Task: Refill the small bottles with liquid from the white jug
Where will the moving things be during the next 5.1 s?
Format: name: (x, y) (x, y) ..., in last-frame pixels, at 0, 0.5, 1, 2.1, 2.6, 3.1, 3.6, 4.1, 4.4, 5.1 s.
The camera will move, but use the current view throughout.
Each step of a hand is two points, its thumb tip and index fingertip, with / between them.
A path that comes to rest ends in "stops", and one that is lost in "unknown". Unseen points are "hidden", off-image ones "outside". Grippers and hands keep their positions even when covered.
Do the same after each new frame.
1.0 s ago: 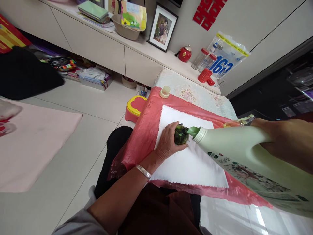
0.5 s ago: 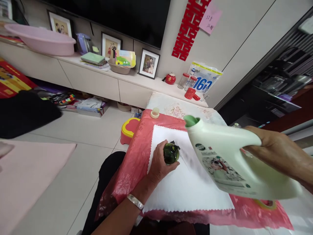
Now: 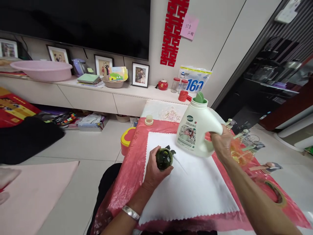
black pump head with tube: (171, 150) (171, 150) (171, 152) (187, 132) (173, 142) (170, 147) (170, 149) (169, 148) stops
right hand: (209, 128)/(211, 129) (201, 134)/(204, 133) (172, 155)/(173, 151) (183, 140)/(183, 131) (171, 148)/(170, 140) (167, 154)/(165, 147) (165, 157)/(164, 147) (165, 155)/(166, 148) (164, 155)/(165, 149) (164, 155)/(165, 150)

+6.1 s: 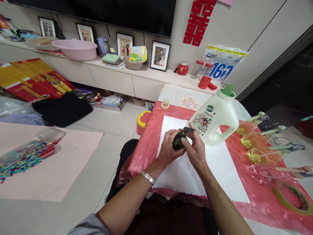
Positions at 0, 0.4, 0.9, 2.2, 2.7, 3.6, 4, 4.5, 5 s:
dark green small bottle: (179, 142) (179, 141) (178, 141) (178, 140) (190, 141) (268, 185) (268, 186) (270, 185) (276, 189)
black pump head with tube: (187, 131) (186, 132) (184, 131) (185, 128) (202, 131) (304, 187) (306, 187) (303, 185) (307, 186)
left hand: (186, 146)/(179, 131) (185, 145)/(178, 130) (185, 146)/(175, 129) (183, 146)/(171, 129) (187, 153)/(175, 129) (185, 150)/(180, 133) (184, 149)/(180, 134) (183, 148)/(179, 133) (180, 144)/(178, 134)
right hand: (182, 138)/(187, 124) (181, 138)/(190, 121) (181, 137)/(189, 119) (176, 138)/(182, 123) (189, 138)/(195, 124) (282, 188)/(281, 180) (279, 184)/(282, 181) (280, 184)/(283, 178) (229, 188)/(228, 178)

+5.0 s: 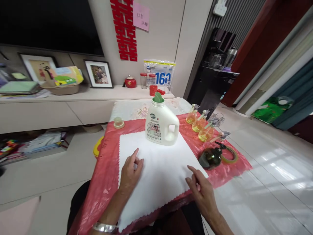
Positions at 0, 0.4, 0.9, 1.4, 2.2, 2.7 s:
left hand: (141, 159)/(138, 149) (141, 176)/(135, 153) (130, 182)/(131, 162) (133, 181)/(132, 164) (132, 181)/(134, 162) (126, 191)/(136, 177)
right hand: (188, 177)/(187, 168) (161, 176)/(164, 151) (165, 177)/(165, 155) (165, 182)/(165, 157) (163, 176)/(162, 155) (172, 122)/(175, 120)

